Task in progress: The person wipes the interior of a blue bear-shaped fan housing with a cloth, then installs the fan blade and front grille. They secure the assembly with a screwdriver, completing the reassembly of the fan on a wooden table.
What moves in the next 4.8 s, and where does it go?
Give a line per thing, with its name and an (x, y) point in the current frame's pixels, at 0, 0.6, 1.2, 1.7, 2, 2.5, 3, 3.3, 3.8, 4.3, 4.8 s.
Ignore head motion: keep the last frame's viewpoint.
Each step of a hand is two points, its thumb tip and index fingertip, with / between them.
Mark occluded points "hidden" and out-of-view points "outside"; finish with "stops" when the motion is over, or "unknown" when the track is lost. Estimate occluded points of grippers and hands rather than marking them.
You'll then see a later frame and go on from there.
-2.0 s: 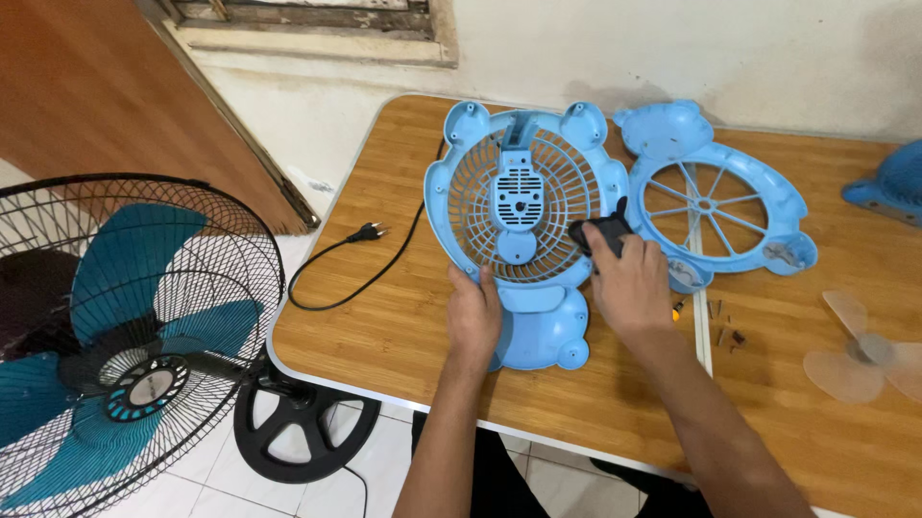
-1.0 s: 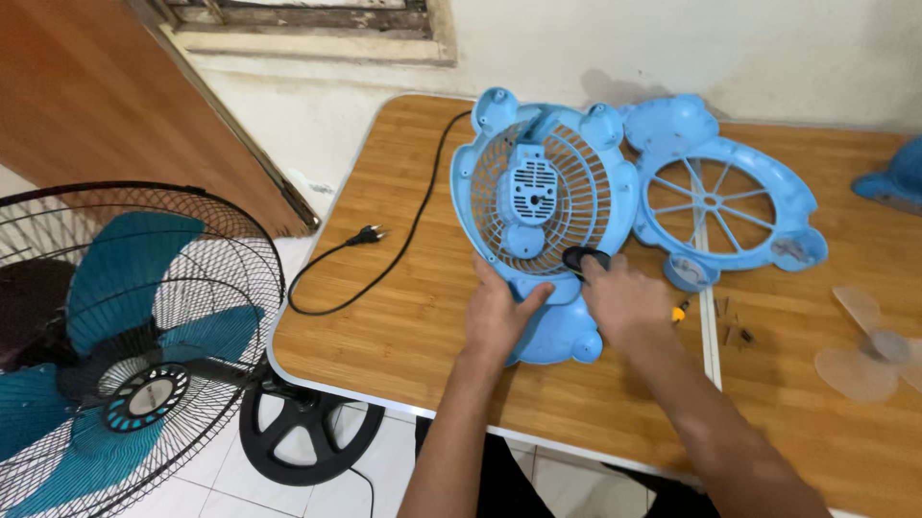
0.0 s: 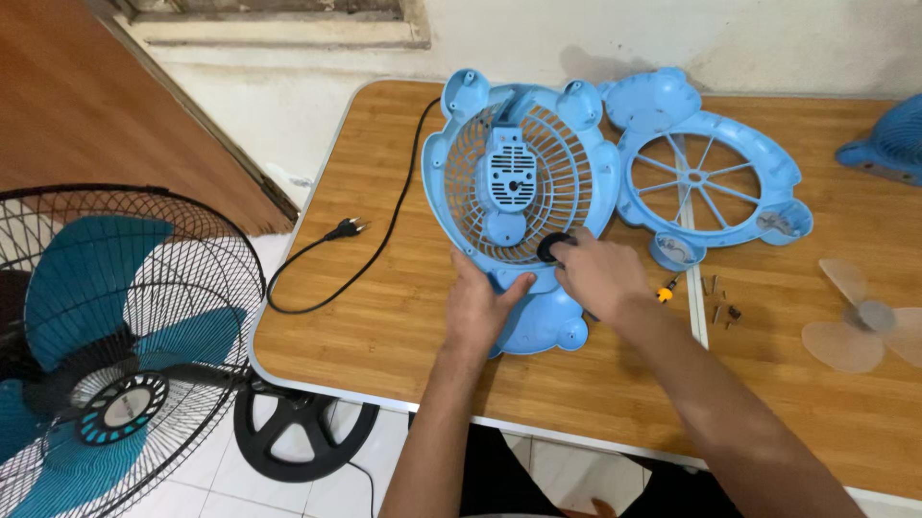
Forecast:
blue bear-shaped fan housing: (519, 204) (517, 207) (516, 208) (498, 197) (500, 198) (499, 190) (496, 190) (486, 191) stops
dark cleaning cloth: (556, 249) (555, 245) (559, 245) (583, 260) (581, 272) (577, 271) (591, 287) (604, 288) (601, 283) (594, 257) (581, 280)
left hand: (532, 280)/(456, 243) (529, 280)/(453, 243) (528, 281)/(451, 245) (529, 267)/(452, 242) (529, 268)/(462, 244) (530, 263)/(465, 242) stops
right hand: (558, 275)/(556, 257) (582, 261)/(570, 257) (586, 263)/(574, 256) (580, 304)/(579, 262) (564, 305)/(566, 290) (579, 311)/(571, 277) (589, 319)/(592, 303) (603, 316)/(594, 291) (601, 313)/(588, 286) (589, 288)/(587, 265) (578, 306)/(578, 287)

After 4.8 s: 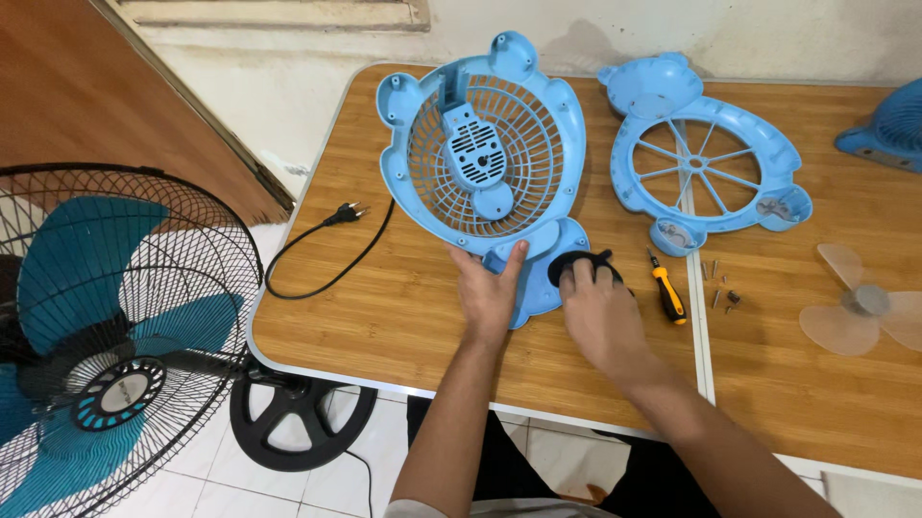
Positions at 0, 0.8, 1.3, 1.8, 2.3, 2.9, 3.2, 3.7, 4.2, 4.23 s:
dark cleaning cloth: (579, 268) (566, 265) (522, 270) (554, 260) (587, 253) (536, 295) (572, 272) (548, 277) (540, 287) (537, 286)
left hand: (524, 244)/(456, 228) (522, 246)/(458, 231) (495, 246)/(449, 225) (491, 241)/(466, 228) (491, 241)/(455, 227) (486, 243)/(458, 226) (491, 246)/(457, 225) stops
right hand: (575, 294)/(576, 275) (574, 297)/(567, 272) (519, 300)/(516, 277) (536, 277)/(547, 271) (576, 286)/(577, 257) (524, 296)/(526, 279) (561, 301)/(562, 274) (545, 303)/(544, 282) (528, 316)/(531, 295) (527, 316)/(529, 295)

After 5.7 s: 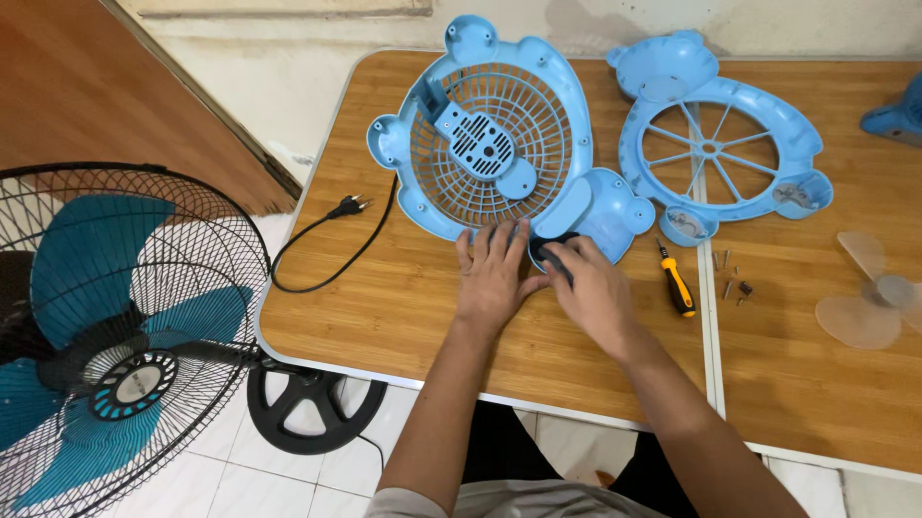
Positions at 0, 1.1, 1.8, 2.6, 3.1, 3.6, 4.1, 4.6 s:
dark cleaning cloth: (553, 250) (590, 236) (602, 223) (596, 242) (590, 232) (621, 198) (588, 229) (589, 217)
right hand: (546, 266)/(548, 249) (583, 254)/(586, 239) (600, 247)/(605, 224) (602, 270)/(603, 258) (577, 269)/(590, 259) (589, 231)/(600, 203) (578, 256)/(581, 234) (599, 241)/(592, 209)

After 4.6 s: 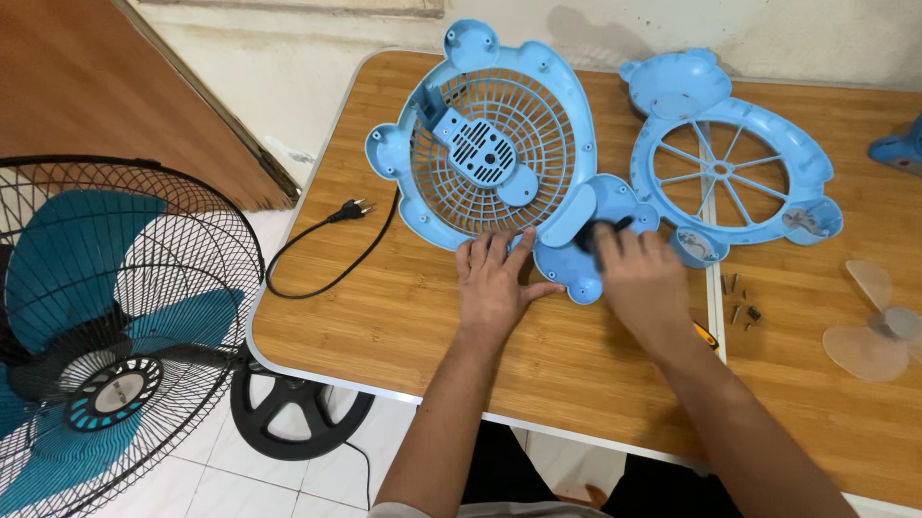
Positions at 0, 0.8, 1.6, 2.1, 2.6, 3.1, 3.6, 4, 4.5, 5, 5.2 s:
dark cleaning cloth: (599, 233) (617, 211) (599, 252) (597, 239) (592, 269) (614, 208) (564, 203) (540, 217) (553, 199) (577, 176) (555, 207)
right hand: (609, 258)/(603, 225) (620, 236)/(618, 210) (599, 287)/(596, 267) (587, 265)/(589, 246) (590, 301)/(584, 274) (602, 233)/(611, 210) (564, 241)/(557, 212) (538, 247)/(540, 234) (546, 230)/(553, 219) (570, 207)/(575, 191) (548, 234)/(549, 219)

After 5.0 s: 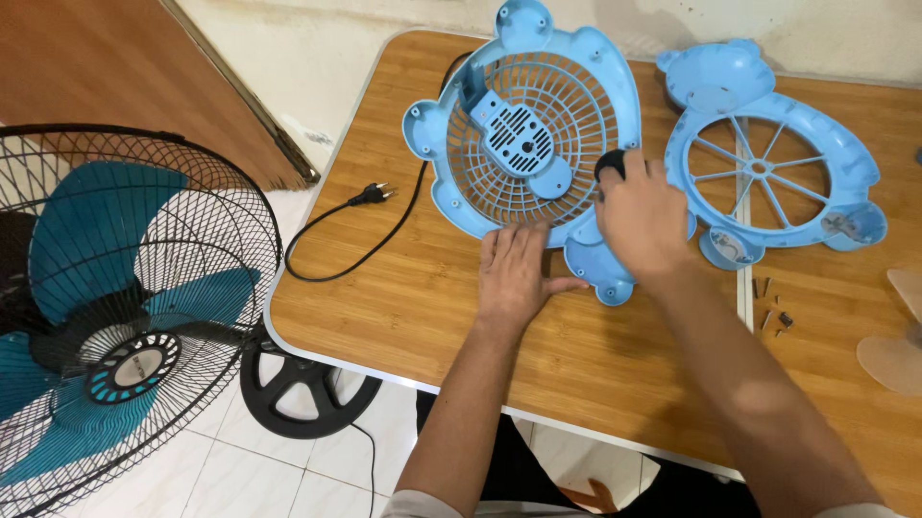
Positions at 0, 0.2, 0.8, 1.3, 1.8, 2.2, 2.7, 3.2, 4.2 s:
dark cleaning cloth: (611, 168) (585, 199) (602, 182) (649, 193) (622, 208) (593, 243) (634, 242) (633, 265) (591, 230)
right hand: (600, 200)/(607, 183) (576, 227)/(578, 211) (591, 210)/(594, 193) (633, 205)/(645, 177) (606, 229)/(608, 207) (587, 269)/(587, 254) (648, 202)/(657, 184) (649, 226)/(649, 221) (583, 276)/(576, 245)

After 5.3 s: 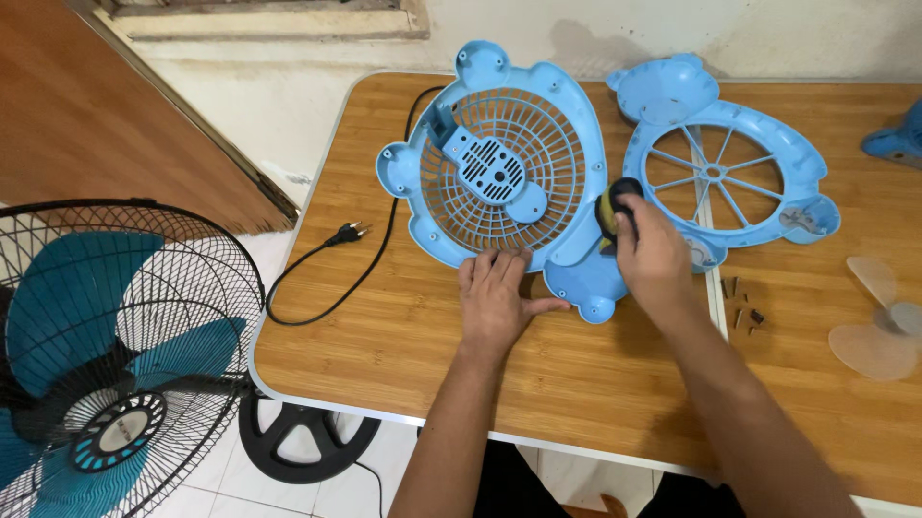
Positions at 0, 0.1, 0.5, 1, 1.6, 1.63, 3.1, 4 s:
blue bear-shaped fan housing: (511, 181) (513, 180) (510, 180) (511, 187) (519, 183) (519, 182) (551, 188) (550, 190)
dark cleaning cloth: (618, 207) (620, 213) (606, 251) (583, 269) (593, 259) (595, 257) (611, 230) (615, 233)
left hand: (567, 307)/(526, 251) (567, 307)/(525, 252) (568, 305)/(528, 249) (536, 290)/(534, 248) (439, 184)/(396, 141) (435, 185)/(398, 150) (463, 256)/(451, 268) (463, 255)/(452, 260)
right hand: (618, 216)/(623, 198) (620, 223)/(622, 208) (615, 258)/(611, 249) (576, 300)/(570, 260) (592, 291)/(574, 260) (594, 291)/(576, 259) (606, 260)/(628, 212) (632, 257)/(618, 219)

